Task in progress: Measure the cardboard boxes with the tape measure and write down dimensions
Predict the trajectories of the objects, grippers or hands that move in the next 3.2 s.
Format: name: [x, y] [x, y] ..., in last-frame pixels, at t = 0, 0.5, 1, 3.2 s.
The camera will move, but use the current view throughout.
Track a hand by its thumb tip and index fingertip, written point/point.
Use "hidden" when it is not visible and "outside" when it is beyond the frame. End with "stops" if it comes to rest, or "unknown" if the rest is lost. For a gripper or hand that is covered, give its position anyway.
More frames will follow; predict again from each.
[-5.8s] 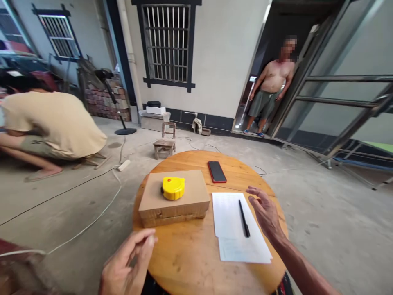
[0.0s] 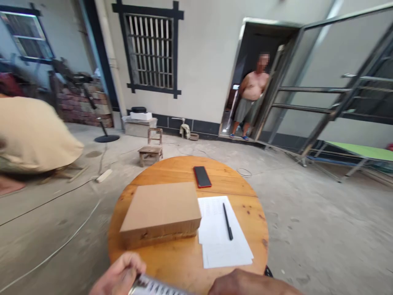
yellow tape measure: hidden [232, 211] [214, 196] [220, 194]

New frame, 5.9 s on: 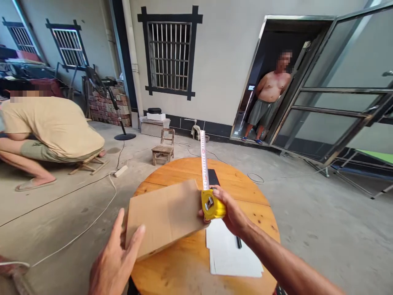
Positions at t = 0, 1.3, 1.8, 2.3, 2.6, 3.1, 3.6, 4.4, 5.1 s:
yellow tape measure: [212, 205] outside outside outside outside [180, 286] [168, 197] [167, 192] [167, 192]
brown cardboard box: [166, 217] [176, 209] [173, 201] stops
black pen: [238, 242] [238, 242] [238, 242] [238, 242] [238, 242] [238, 242] [238, 242] [236, 230] [281, 233]
left hand: [140, 223]/[123, 211] [155, 230]/[149, 214] [134, 230]/[130, 214] [136, 248]/[137, 240] [158, 268]/[160, 260] [153, 273]/[162, 258] [154, 276]/[158, 254] [165, 223]/[166, 209] [238, 244]/[243, 239]
right hand: [212, 190]/[207, 192] [203, 274]/[190, 285] unknown

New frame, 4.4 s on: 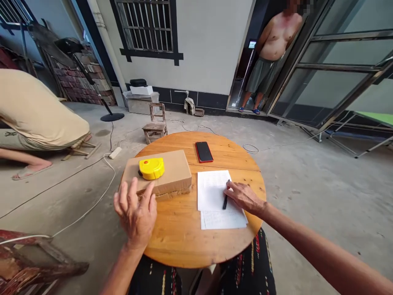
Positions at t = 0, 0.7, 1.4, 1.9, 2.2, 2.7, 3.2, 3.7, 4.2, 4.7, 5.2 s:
black pen: [226, 196] [267, 195] [244, 182] [242, 183] [242, 183] [241, 183] [241, 183] [243, 183] stops
left hand: [154, 196]/[153, 183] [227, 206]/[233, 202] [227, 203]/[230, 195] [226, 203]/[230, 200] [227, 204]/[230, 200] [228, 204]/[230, 200] [227, 204]/[230, 197] stops
right hand: [232, 193]/[228, 196] [254, 190]/[252, 193] [234, 181]/[231, 184] [232, 182]/[229, 185] [231, 182]/[229, 185] [231, 182]/[228, 185] [231, 183]/[229, 187] [232, 182]/[230, 185] [232, 183]/[229, 186] [232, 182]/[229, 186] [234, 181]/[232, 184]

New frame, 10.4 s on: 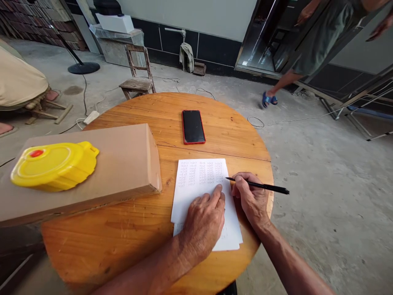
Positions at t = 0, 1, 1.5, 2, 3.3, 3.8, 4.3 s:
black pen: [258, 185] [215, 183] stops
left hand: [217, 207]/[223, 194] [211, 202]/[214, 201] unknown
right hand: [238, 176]/[234, 182] [232, 177]/[223, 166] [242, 166]/[241, 163] [248, 213]/[247, 210] [239, 224]/[243, 218] [273, 267]/[267, 255] [248, 237]/[237, 222]

